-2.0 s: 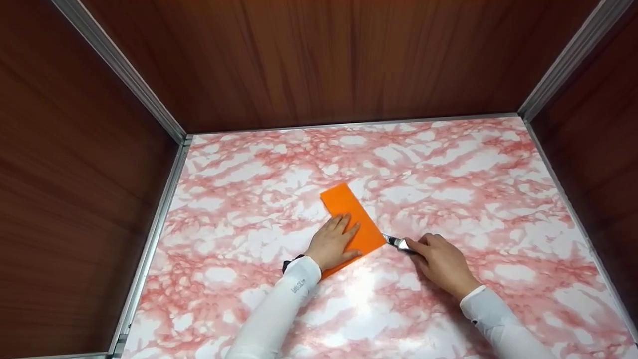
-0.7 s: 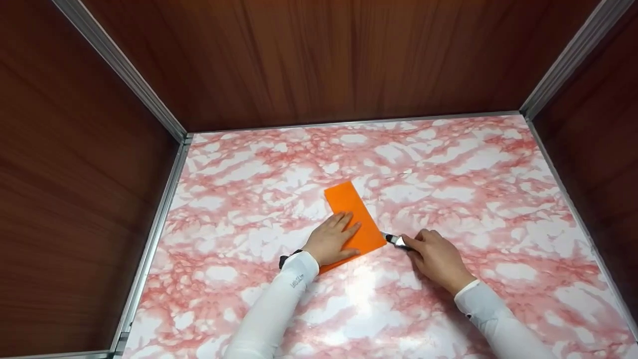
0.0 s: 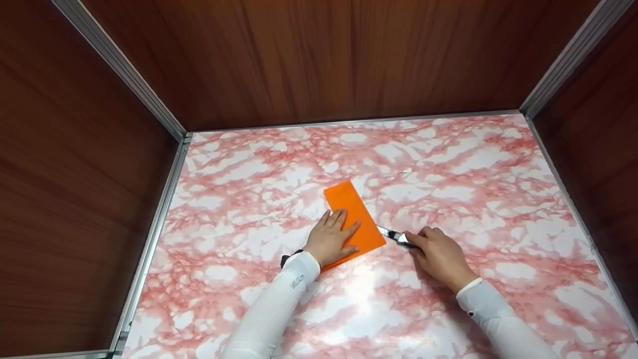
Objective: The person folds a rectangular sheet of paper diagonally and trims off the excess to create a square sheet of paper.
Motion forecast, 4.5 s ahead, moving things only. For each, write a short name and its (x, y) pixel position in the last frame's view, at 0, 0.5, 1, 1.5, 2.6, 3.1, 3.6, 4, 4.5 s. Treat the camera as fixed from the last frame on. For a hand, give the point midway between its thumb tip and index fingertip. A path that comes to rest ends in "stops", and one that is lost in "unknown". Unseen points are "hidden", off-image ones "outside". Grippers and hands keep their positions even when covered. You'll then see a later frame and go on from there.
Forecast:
right hand: (411, 239) (415, 240) (409, 242) (407, 242) (414, 237) (413, 237) (406, 233) stops

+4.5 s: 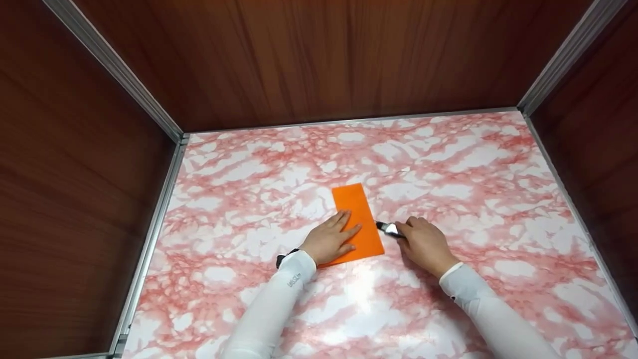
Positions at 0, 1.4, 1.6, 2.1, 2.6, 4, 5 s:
black and white utility knife: (393, 229) (393, 226) (392, 226) (391, 225) (396, 221) (389, 214) (394, 210)
right hand: (401, 228) (401, 227) (400, 226) (399, 224) (404, 222) (397, 213) (402, 210)

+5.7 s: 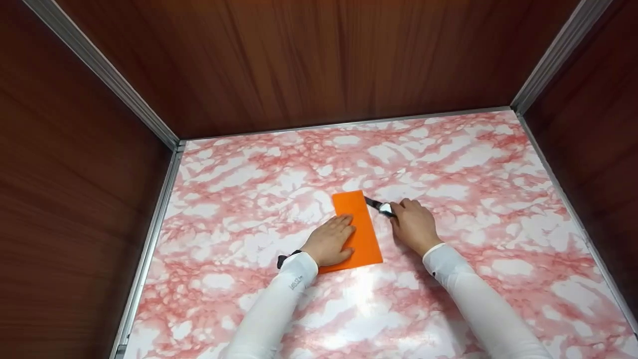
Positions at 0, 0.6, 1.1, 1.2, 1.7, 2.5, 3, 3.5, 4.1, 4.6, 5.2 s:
black and white utility knife: (387, 209) (381, 204) (379, 202) (379, 202) (389, 199) (439, 209) (439, 211) (437, 210) (442, 214) stops
right hand: (395, 208) (389, 203) (388, 202) (388, 201) (397, 199) (446, 209) (446, 212) (441, 209) (361, 229) (358, 232) unknown

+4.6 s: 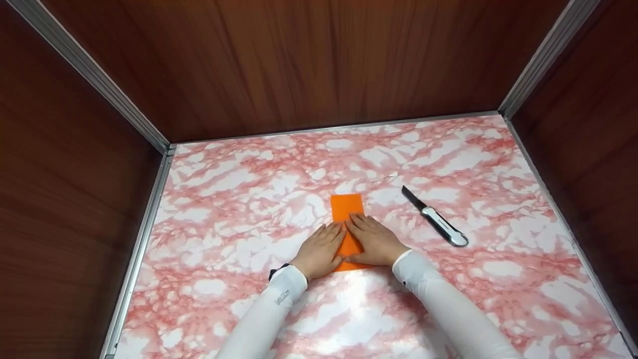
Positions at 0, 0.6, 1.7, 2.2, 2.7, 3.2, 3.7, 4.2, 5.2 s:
orange paper sheet: (347, 247) (339, 250) (348, 244) (349, 245) (348, 245) (348, 243) (345, 237) (346, 236) (339, 231)
orange paper strip: (350, 231) hidden hidden (397, 230) stops

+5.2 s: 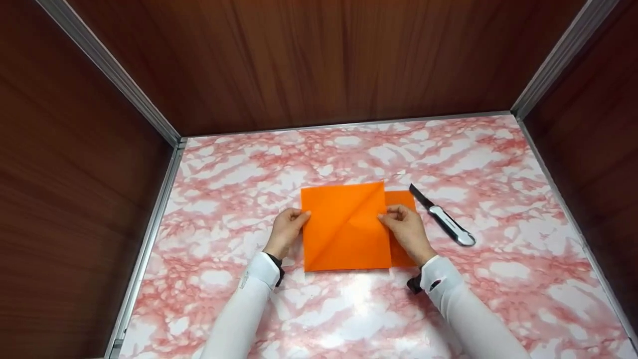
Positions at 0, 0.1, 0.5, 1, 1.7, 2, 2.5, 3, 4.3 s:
left hand: (314, 210) (314, 211) (313, 215) (313, 216) (313, 217) (313, 216) (338, 222) (342, 242) (328, 257)
right hand: (385, 210) (385, 210) (379, 213) (376, 214) (372, 210) (372, 210) (371, 211) (371, 212) (362, 211)

